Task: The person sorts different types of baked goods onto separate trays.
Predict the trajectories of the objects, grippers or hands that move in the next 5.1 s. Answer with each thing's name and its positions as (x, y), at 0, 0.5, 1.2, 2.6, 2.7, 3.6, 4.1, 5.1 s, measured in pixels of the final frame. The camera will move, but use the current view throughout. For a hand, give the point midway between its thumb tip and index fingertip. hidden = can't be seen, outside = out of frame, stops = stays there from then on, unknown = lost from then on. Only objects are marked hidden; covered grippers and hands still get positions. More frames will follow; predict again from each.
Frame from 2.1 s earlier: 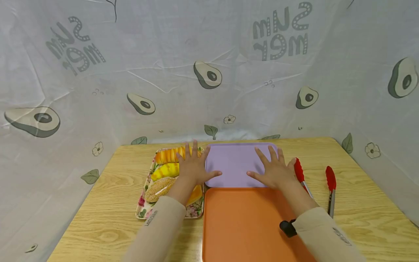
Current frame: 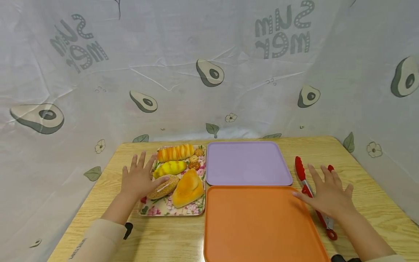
red-tipped metal tongs: (319, 193) (319, 193) (319, 193) (320, 193) (320, 194) (320, 184) (290, 181) (237, 187)
right hand: (306, 178) (317, 180) (324, 184) (324, 198) (324, 200) (321, 190) (295, 181) (243, 187)

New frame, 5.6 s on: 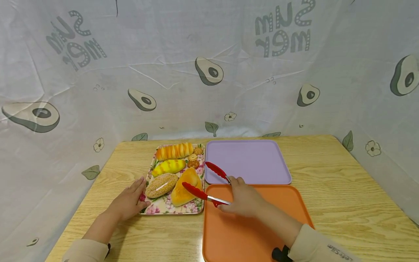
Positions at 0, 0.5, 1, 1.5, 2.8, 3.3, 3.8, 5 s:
red-tipped metal tongs: (223, 191) (216, 197) (216, 197) (218, 193) (266, 166) (277, 164) (279, 164) (276, 163)
triangular golden bread: (187, 187) (187, 187) (187, 187) (188, 182) (244, 152) (256, 150) (259, 151) (260, 152)
right hand: (227, 191) (221, 195) (221, 196) (224, 193) (273, 169) (283, 168) (286, 169) (280, 166)

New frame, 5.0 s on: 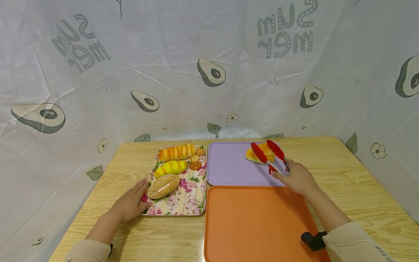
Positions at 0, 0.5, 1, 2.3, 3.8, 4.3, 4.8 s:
red-tipped metal tongs: (278, 164) (257, 169) (236, 176) (203, 183) (200, 187) (209, 174) (227, 166)
oval brown seeded bread: (164, 186) (164, 186) (164, 186) (164, 186) (165, 185) (177, 168) (198, 154)
right hand: (282, 167) (261, 171) (241, 178) (211, 185) (204, 188) (217, 176) (233, 167)

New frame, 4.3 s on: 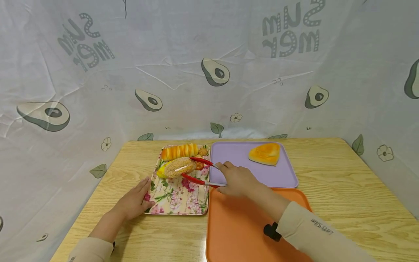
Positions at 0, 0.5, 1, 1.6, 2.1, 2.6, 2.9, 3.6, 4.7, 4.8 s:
red-tipped metal tongs: (212, 175) (230, 166) (245, 160) (253, 160) (253, 161) (254, 159) (249, 158) (226, 162) (203, 171) (203, 171)
oval brown seeded bread: (180, 167) (201, 154) (219, 147) (230, 147) stops
right hand: (220, 176) (236, 168) (251, 163) (258, 162) (260, 163) (261, 162) (255, 160) (232, 163) (207, 171) (207, 172)

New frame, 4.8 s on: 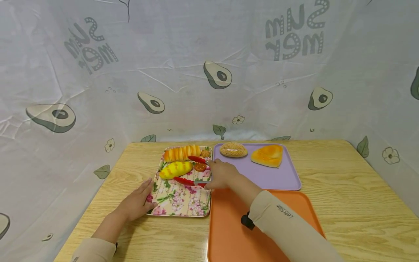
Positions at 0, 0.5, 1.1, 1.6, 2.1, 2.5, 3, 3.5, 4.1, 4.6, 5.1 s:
red-tipped metal tongs: (206, 173) (206, 175) (211, 173) (228, 173) (251, 174) (268, 179) (288, 184) (300, 188) (306, 187) (288, 172) (255, 158)
yellow ridged bread: (176, 170) (176, 170) (178, 167) (195, 163) (216, 162) (233, 165) (252, 169) (265, 172) stops
right hand: (210, 174) (211, 175) (216, 174) (235, 174) (258, 175) (276, 181) (295, 188) (308, 192) (311, 190) (295, 175) (259, 161)

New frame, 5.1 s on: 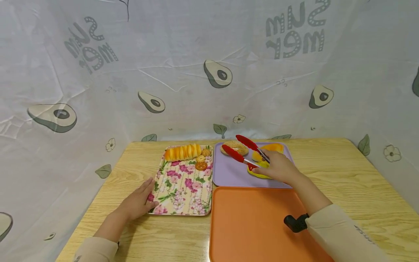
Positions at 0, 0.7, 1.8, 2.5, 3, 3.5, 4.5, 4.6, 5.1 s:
red-tipped metal tongs: (255, 157) (224, 154) (209, 159) (208, 158) (210, 158) (219, 155) (254, 175) (256, 177) (267, 184)
long orange striped bread: (183, 153) (183, 153) (183, 153) (182, 151) (182, 152) (188, 146) (217, 160) (219, 162) (229, 169)
right hand: (260, 160) (230, 154) (216, 159) (215, 160) (217, 160) (226, 158) (263, 179) (264, 182) (277, 190)

